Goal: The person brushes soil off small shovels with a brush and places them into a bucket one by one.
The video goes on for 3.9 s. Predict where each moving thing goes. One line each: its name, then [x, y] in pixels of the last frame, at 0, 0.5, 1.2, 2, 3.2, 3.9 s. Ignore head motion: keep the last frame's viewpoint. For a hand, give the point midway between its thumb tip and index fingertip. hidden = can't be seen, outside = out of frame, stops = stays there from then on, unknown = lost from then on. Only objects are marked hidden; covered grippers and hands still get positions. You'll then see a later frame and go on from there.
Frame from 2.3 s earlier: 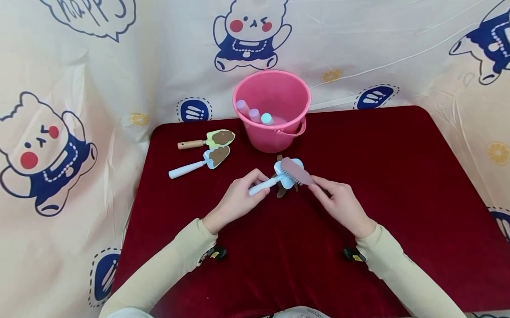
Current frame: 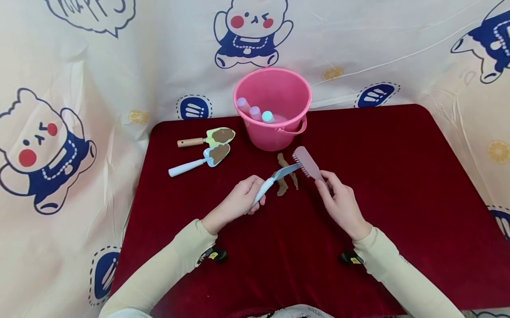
pink brush: [313, 170] [316, 169] [306, 176] [311, 173] [320, 173] [322, 180]
light blue shovel: [274, 178] [269, 177] [270, 182] [273, 186] [268, 157] [271, 95]
left hand: [259, 186] [261, 188] [262, 193] [264, 197] [250, 170] [253, 101]
right hand: [311, 179] [312, 178] [304, 185] [307, 182] [318, 184] [319, 191]

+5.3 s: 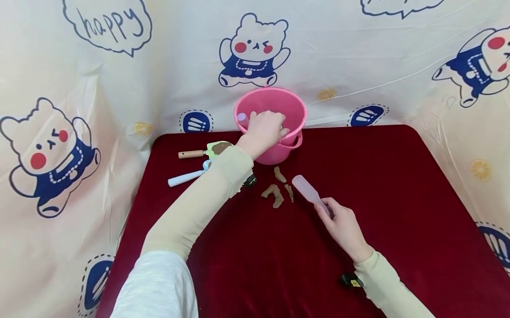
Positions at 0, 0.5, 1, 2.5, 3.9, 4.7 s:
pink brush: [312, 196] [304, 202] [305, 202] [304, 203] [301, 202] [286, 197]
light blue shovel: hidden [273, 134] [262, 115] stops
light blue shovel: [199, 173] hidden hidden [201, 171] [214, 172] [249, 188]
left hand: [278, 130] [268, 124] [263, 134] [178, 175] [199, 184] [226, 204]
right hand: [310, 207] [302, 213] [302, 213] [302, 214] [299, 212] [285, 207]

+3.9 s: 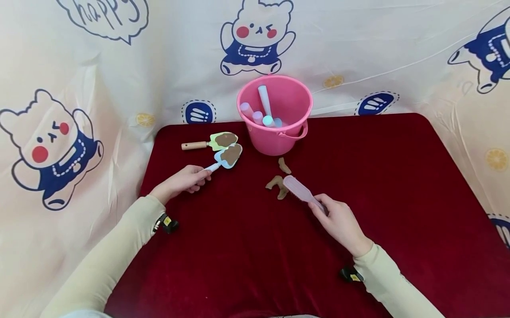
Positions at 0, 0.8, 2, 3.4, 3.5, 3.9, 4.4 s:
pink brush: [306, 195] [291, 190] [283, 190] [284, 185] [286, 185] [282, 191] [286, 184]
light blue shovel: [217, 165] [250, 186] [257, 189] [256, 184] [256, 183] [254, 181] [252, 177]
left hand: [202, 177] [230, 197] [237, 200] [238, 195] [238, 195] [236, 191] [234, 188]
right hand: [304, 205] [290, 200] [281, 199] [282, 193] [283, 193] [281, 196] [284, 192]

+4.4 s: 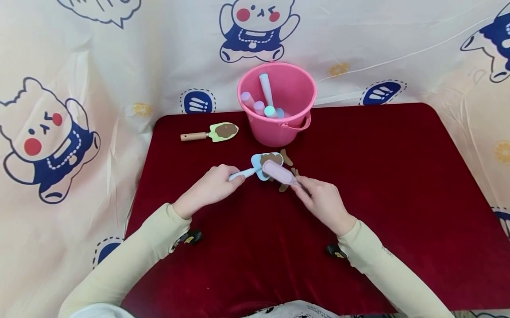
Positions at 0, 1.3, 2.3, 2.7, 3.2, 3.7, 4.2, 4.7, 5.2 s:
pink brush: [288, 178] [291, 176] [288, 180] [287, 181] [282, 184] [285, 180] [278, 188] [284, 182] [276, 187]
right hand: [285, 185] [288, 181] [283, 186] [283, 185] [280, 188] [282, 185] [277, 191] [281, 186] [275, 191]

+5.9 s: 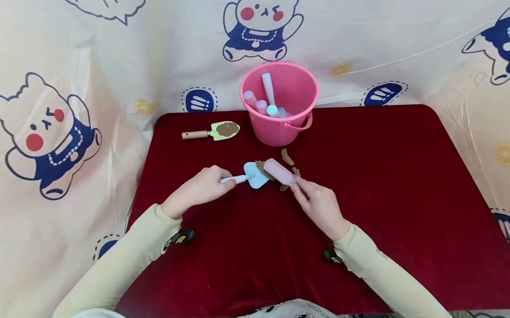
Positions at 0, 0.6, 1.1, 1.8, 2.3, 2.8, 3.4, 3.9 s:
pink brush: [288, 178] [286, 180] [283, 179] [280, 167] [282, 165] [282, 162] [297, 165] [285, 171]
light blue shovel: [245, 178] [248, 178] [246, 175] [239, 173] [236, 171] [233, 165] [248, 164] [255, 168]
left hand: [225, 186] [229, 187] [227, 184] [220, 183] [218, 181] [215, 175] [228, 173] [234, 174]
right hand: [284, 184] [283, 184] [281, 183] [277, 172] [277, 171] [279, 170] [293, 173] [282, 178]

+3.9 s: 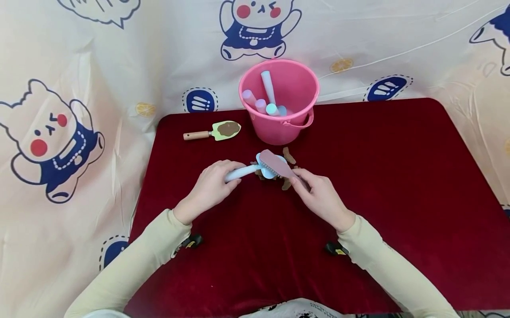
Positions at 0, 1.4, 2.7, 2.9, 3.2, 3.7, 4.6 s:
pink brush: [284, 170] [283, 169] [290, 173] [291, 171] [295, 169] stops
right hand: [282, 177] [282, 175] [289, 184] [289, 184] [292, 181] [294, 180] [293, 177]

